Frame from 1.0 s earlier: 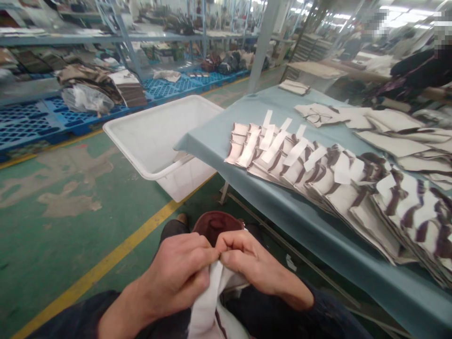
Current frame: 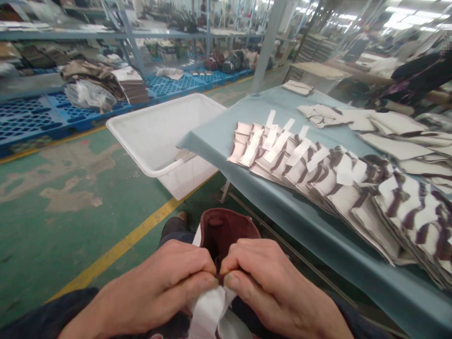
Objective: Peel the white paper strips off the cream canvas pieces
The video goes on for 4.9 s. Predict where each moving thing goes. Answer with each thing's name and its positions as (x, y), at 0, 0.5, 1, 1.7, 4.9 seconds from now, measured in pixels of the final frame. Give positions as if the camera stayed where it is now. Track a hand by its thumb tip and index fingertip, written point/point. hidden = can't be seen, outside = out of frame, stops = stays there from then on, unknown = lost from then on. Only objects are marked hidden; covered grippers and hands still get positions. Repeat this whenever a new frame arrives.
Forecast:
cream canvas piece with maroon lining: (222, 273) (199, 278) (188, 279) (191, 278) hidden
white paper strip: (208, 313) (201, 314) (199, 307) (204, 296) (175, 250)
left hand: (217, 274)/(201, 296) (198, 279)/(198, 290) (200, 271)/(188, 289) (194, 263)/(197, 282) unknown
right hand: (223, 270)/(228, 289) (216, 282)/(220, 258) (213, 274)/(213, 289) (208, 256)/(216, 272) (248, 271)/(243, 284)

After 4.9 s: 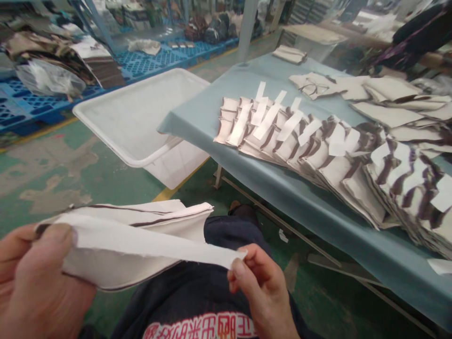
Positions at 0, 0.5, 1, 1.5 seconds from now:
cream canvas piece with maroon lining: hidden hidden (171, 257) (185, 269)
white paper strip: (152, 243) (195, 228) (247, 206) (218, 248)
right hand: (233, 255)/(231, 267) (266, 210)/(263, 219) (245, 211)/(257, 218) (222, 246)/(231, 252)

